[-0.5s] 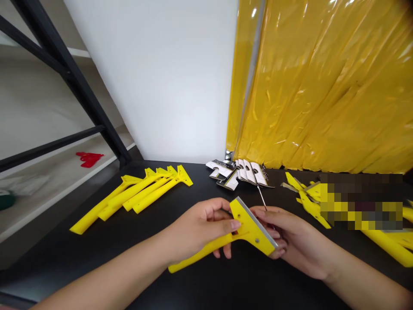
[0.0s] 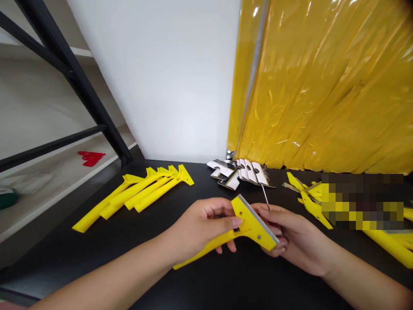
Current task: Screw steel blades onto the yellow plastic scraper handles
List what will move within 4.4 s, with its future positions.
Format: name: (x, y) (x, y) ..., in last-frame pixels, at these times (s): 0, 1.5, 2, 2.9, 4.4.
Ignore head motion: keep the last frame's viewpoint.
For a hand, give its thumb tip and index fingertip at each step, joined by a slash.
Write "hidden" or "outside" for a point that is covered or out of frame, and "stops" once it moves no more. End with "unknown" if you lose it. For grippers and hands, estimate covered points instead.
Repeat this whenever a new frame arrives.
yellow scraper with steel blade: (225, 238) (207, 209) (207, 208) (207, 208) (217, 239)
red-handled screwdriver: (268, 207) (270, 206) (270, 205) (270, 202) (298, 206)
left hand: (246, 221)/(243, 222) (222, 185)/(221, 190) (222, 185)/(221, 191) (220, 185)/(221, 191) (236, 211)/(233, 216)
right hand: (259, 211)/(252, 218) (265, 201)/(266, 205) (265, 200)/(266, 203) (266, 205)/(264, 205) (301, 200)/(299, 198)

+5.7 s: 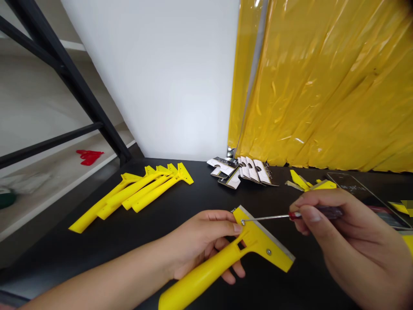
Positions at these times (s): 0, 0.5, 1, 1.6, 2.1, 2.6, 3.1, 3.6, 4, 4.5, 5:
yellow scraper with steel blade: (223, 260) (221, 258) (221, 257) (220, 257) (214, 247) (208, 239) (204, 234) stops
red-handled screwdriver: (295, 215) (292, 216) (291, 229) (290, 234) (276, 226) (269, 217) (261, 216) (258, 216) stops
small steel screw: (243, 222) (242, 221) (242, 221) (243, 221) (235, 211) (229, 203) (225, 199) stops
left hand: (244, 229)/(244, 230) (244, 228)/(239, 230) (242, 226)/(237, 229) (245, 226)/(238, 230) (239, 214)/(230, 218) (232, 207)/(224, 210) (227, 203)/(221, 207) stops
right hand: (298, 211)/(297, 206) (294, 214)/(294, 211) (295, 235)/(287, 224) (300, 238)/(286, 231) (265, 242)/(265, 225) (271, 224)/(280, 227) (265, 224)/(268, 228) (262, 223)/(265, 226) (261, 224)/(263, 226) (261, 221)/(263, 220) (261, 223)/(266, 228)

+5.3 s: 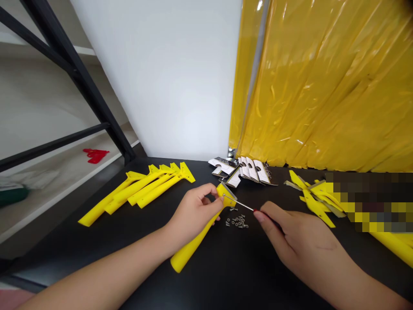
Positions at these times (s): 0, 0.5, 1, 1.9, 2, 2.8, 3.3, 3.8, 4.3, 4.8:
red-handled screwdriver: (257, 212) (256, 210) (255, 211) (255, 211) (255, 211) (250, 219) (272, 238) (262, 211) (262, 210) (259, 210)
right hand: (258, 217)/(265, 224) (258, 218)/(263, 225) (256, 221)/(263, 228) (255, 218)/(261, 224) (255, 219)/(259, 223) (252, 219)/(251, 220) (279, 242)/(278, 239) (264, 218)/(264, 221) (262, 216)/(262, 217) (262, 217)/(258, 213)

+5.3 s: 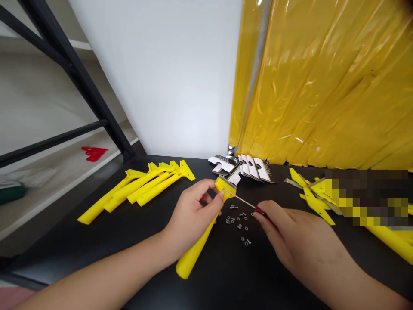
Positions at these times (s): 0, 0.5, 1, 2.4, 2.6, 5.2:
yellow plastic scraper handle: (165, 183) (165, 183) (165, 183) (165, 183) (165, 183) (171, 177)
left hand: (225, 195)/(223, 196) (223, 196)/(224, 197) (225, 196)/(225, 196) (224, 197)/(224, 199) (223, 198)/(224, 199) (175, 183)/(175, 174)
right hand: (259, 216)/(262, 223) (256, 207)/(256, 224) (258, 213)/(259, 214) (254, 213)/(259, 227) (259, 205)/(265, 231) unknown

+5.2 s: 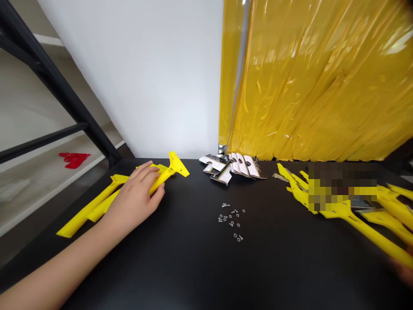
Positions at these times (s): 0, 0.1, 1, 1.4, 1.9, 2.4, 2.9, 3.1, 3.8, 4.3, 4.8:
red-handled screwdriver: hidden hidden hidden (248, 175) (258, 167) (292, 168) (283, 168) (281, 169) (271, 175) (262, 180) (260, 180)
yellow plastic scraper handle: (159, 180) (161, 179) (189, 210) (190, 217) (188, 219) (189, 220) (189, 221) (189, 222) (190, 223) stops
steel blade strip: (281, 178) (281, 178) (281, 178) (281, 178) (281, 178) (281, 178) (272, 193) (270, 193) (258, 215) (247, 208) (247, 208)
yellow plastic clamp plate: (286, 174) (286, 174) (286, 174) (286, 174) (286, 174) (281, 171) (271, 183) (268, 180) (250, 186) (257, 193) (259, 197)
left hand: (164, 186)/(164, 177) (166, 186)/(166, 177) (206, 175)/(201, 187) (208, 187)/(209, 190) (210, 186)/(205, 198) (211, 188)/(208, 200) (213, 190)/(208, 202) (213, 191)/(209, 203) (215, 193)/(210, 205) (215, 193)/(211, 206) (216, 195)/(211, 208)

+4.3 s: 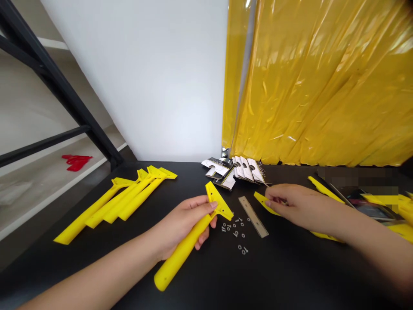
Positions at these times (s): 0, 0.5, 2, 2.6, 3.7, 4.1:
red-handled screwdriver: (269, 187) (267, 187) (259, 197) (246, 208) (243, 199) (276, 185)
yellow plastic scraper handle: (192, 235) (193, 237) (194, 242) (195, 268) (190, 265) (186, 260)
steel blade strip: (254, 217) (254, 217) (250, 211) (242, 231) (231, 233) (227, 223)
left hand: (219, 202)/(215, 215) (220, 204)/(215, 217) (223, 207)/(218, 224) (235, 229)/(234, 255) (233, 223)/(229, 246) (230, 215)/(224, 237)
right hand: (267, 202)/(279, 212) (263, 200)/(260, 206) (261, 217)/(257, 217) (237, 235)/(250, 237) (250, 217)/(232, 200) (275, 195)/(273, 193)

